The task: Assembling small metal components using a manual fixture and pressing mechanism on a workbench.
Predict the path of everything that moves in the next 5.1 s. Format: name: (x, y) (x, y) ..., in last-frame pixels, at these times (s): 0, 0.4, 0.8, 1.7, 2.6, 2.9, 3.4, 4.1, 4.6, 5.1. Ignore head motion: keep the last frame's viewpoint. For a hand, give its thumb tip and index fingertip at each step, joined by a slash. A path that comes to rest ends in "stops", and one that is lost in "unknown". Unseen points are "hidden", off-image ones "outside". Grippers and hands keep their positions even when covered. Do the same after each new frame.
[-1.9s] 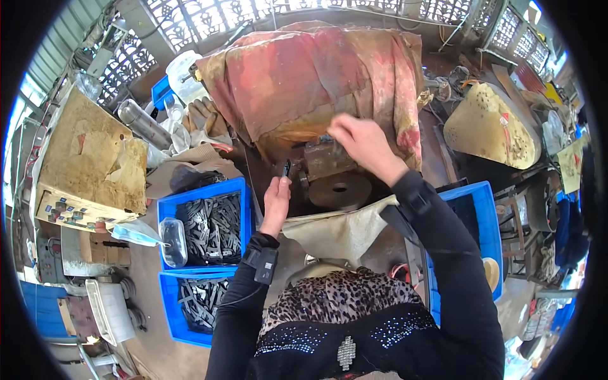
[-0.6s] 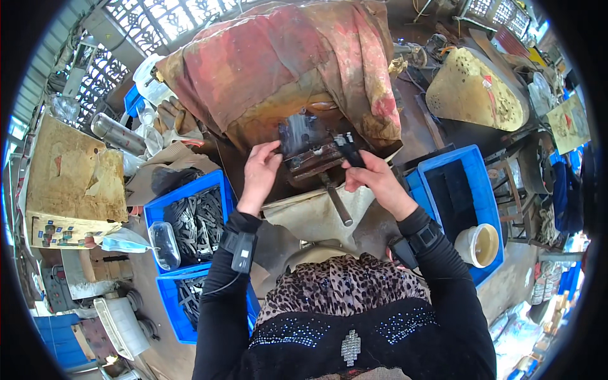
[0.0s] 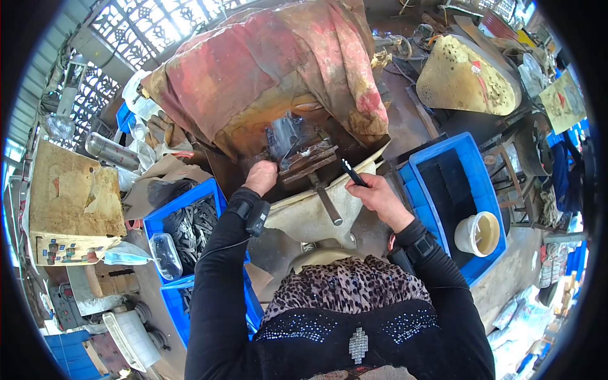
hinged metal fixture with lever handle: (310, 165) (310, 165) (310, 165) (310, 165) (312, 167) (313, 166) (303, 155) (291, 130) stops
bundle of black metal strips: (354, 175) (360, 158) (320, 140) (366, 151) (343, 222) (336, 228) (326, 199) (274, 47) (296, 59) (345, 187)
black metal strip: (296, 154) (275, 144) hidden hidden hidden hidden hidden hidden hidden hidden
black metal strip: hidden hidden hidden hidden (293, 147) (303, 150) (279, 149) hidden hidden hidden
left hand: (276, 170)/(274, 172) (278, 162)/(280, 168) (307, 166)/(306, 166) (212, 242)/(212, 245) (270, 161)/(279, 151) (278, 164)/(289, 156) (234, 175)/(233, 162) (196, 284)/(195, 279) (224, 305)/(223, 303) (294, 353)/(291, 353)
right hand: (352, 187)/(349, 187) (356, 162)/(350, 160) (317, 138)/(312, 137) (368, 155)/(357, 155) (340, 234)/(332, 219) (342, 231)/(333, 221) (334, 192)/(321, 184) (270, 61)/(270, 59) (289, 74)/(291, 72) (342, 200)/(346, 197)

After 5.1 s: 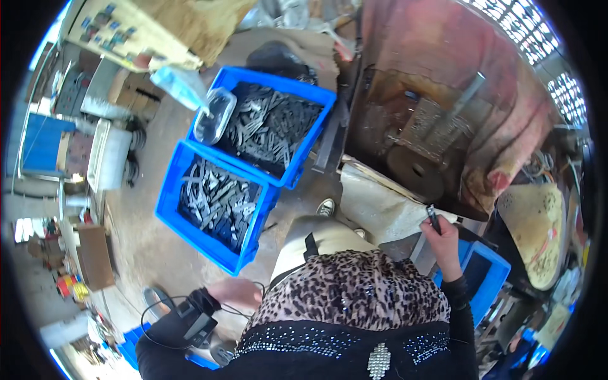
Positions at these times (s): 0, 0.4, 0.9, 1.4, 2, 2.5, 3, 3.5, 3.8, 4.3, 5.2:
bundle of black metal strips: (434, 219) (420, 244) (421, 275) (425, 287) (429, 302) (476, 253) (498, 96) (488, 54) (471, 78) (470, 72) (468, 72)
left hand: (257, 302)/(252, 297) (250, 281)/(254, 281) (229, 286)/(238, 289) (278, 280)/(286, 269) (271, 287)/(277, 278) (356, 216)/(360, 213) (392, 152)/(394, 150) (388, 158)/(389, 156) (387, 159)/(386, 157) (387, 157)/(382, 156) (385, 159)/(380, 157)
right hand: (423, 226)/(427, 227) (412, 252)/(415, 250) (412, 287)/(412, 285) (408, 326)/(407, 318) (416, 310)/(415, 306) (461, 259)/(460, 260) (485, 95)/(490, 94) (483, 60)/(488, 56) (464, 78)/(471, 76) stops

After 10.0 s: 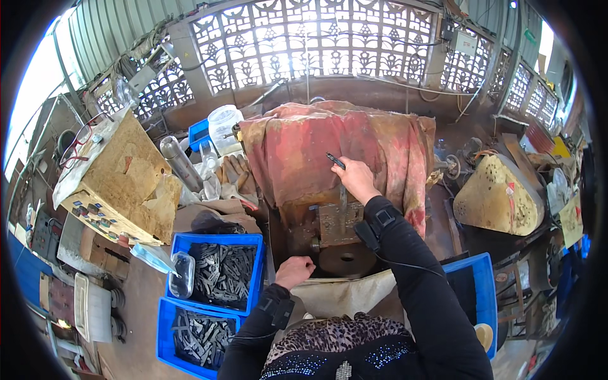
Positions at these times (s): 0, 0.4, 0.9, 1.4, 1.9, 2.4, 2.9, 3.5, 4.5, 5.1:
hinged metal fixture with lever handle: (340, 220) (340, 220) (340, 222) (341, 232) (351, 256) stops
bundle of black metal strips: (335, 162) (335, 163) (335, 165) (351, 218) (353, 317) (383, 259) (359, 234) (403, 252) (387, 252) (418, 287)
black metal strip: hidden hidden hidden hidden (341, 241) (330, 231) hidden hidden hidden hidden
left hand: (314, 267)/(311, 265) (315, 268)/(312, 266) (314, 269)/(311, 268) (302, 245)/(302, 234) (317, 248)/(317, 247) (323, 249)/(320, 255) (338, 259)/(336, 257) (193, 299)/(196, 300) (191, 284)/(189, 277) (325, 243)/(337, 237)

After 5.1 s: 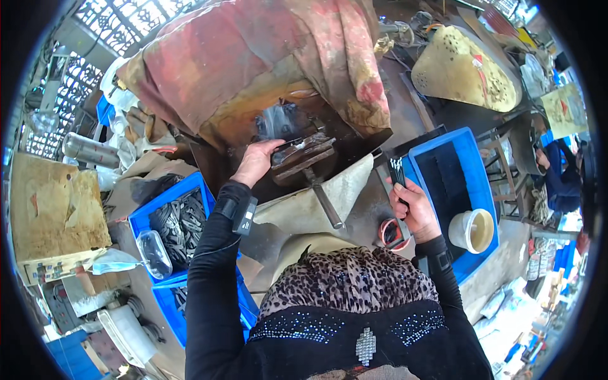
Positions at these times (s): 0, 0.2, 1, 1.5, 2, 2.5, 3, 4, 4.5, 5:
hinged metal fixture with lever handle: (305, 161) (305, 161) (304, 161) (285, 122) (277, 120) (292, 120) stops
bundle of black metal strips: (399, 180) (400, 182) (404, 171) (416, 195) (417, 204) (408, 171) (438, 180) (452, 199) (446, 196) (453, 195)
black metal strip: (293, 142) (293, 144) (281, 151) hidden hidden hidden hidden hidden hidden hidden
left hand: (271, 152)/(282, 141) (269, 156)/(283, 144) (327, 216)/(339, 206) (273, 85)/(266, 76) (257, 69)/(251, 63) (403, 176)/(405, 181) (439, 174)/(438, 180) (432, 183)/(433, 184) (448, 191)/(446, 193) (450, 192)/(450, 193)
right hand: (397, 186)/(389, 181) (399, 188)/(391, 184) (402, 181)/(396, 177) (415, 200)/(408, 195) (415, 210)/(410, 205) (403, 186)/(397, 184) (440, 195)/(438, 189) (455, 211)/(451, 215) (446, 209)/(446, 208) (450, 207)/(446, 214)

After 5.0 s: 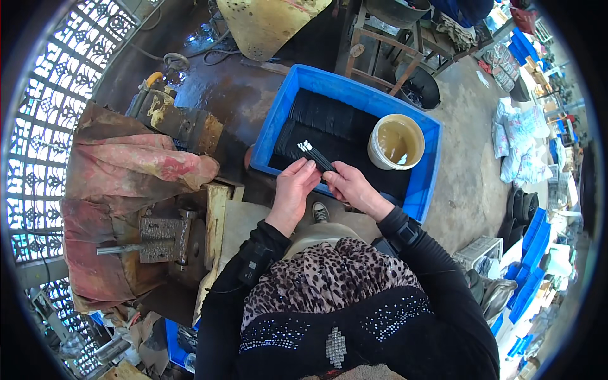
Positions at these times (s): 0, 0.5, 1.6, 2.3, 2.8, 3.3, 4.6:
bundle of black metal strips: (318, 159) (315, 160) hidden (398, 153) (403, 153) (318, 145) (252, 187)
left hand: (310, 163)/(314, 160) (309, 162)/(314, 159) (269, 179)/(275, 175) (242, 182)/(247, 175) (258, 178)/(262, 172) (315, 149)/(315, 148) (247, 186)/(249, 175)
right hand: (325, 174)/(329, 182) (322, 174)/(324, 182) (361, 167)/(366, 171) (402, 147)/(402, 150) (408, 163)/(405, 169) (323, 161)/(327, 162) (360, 128)/(358, 135)

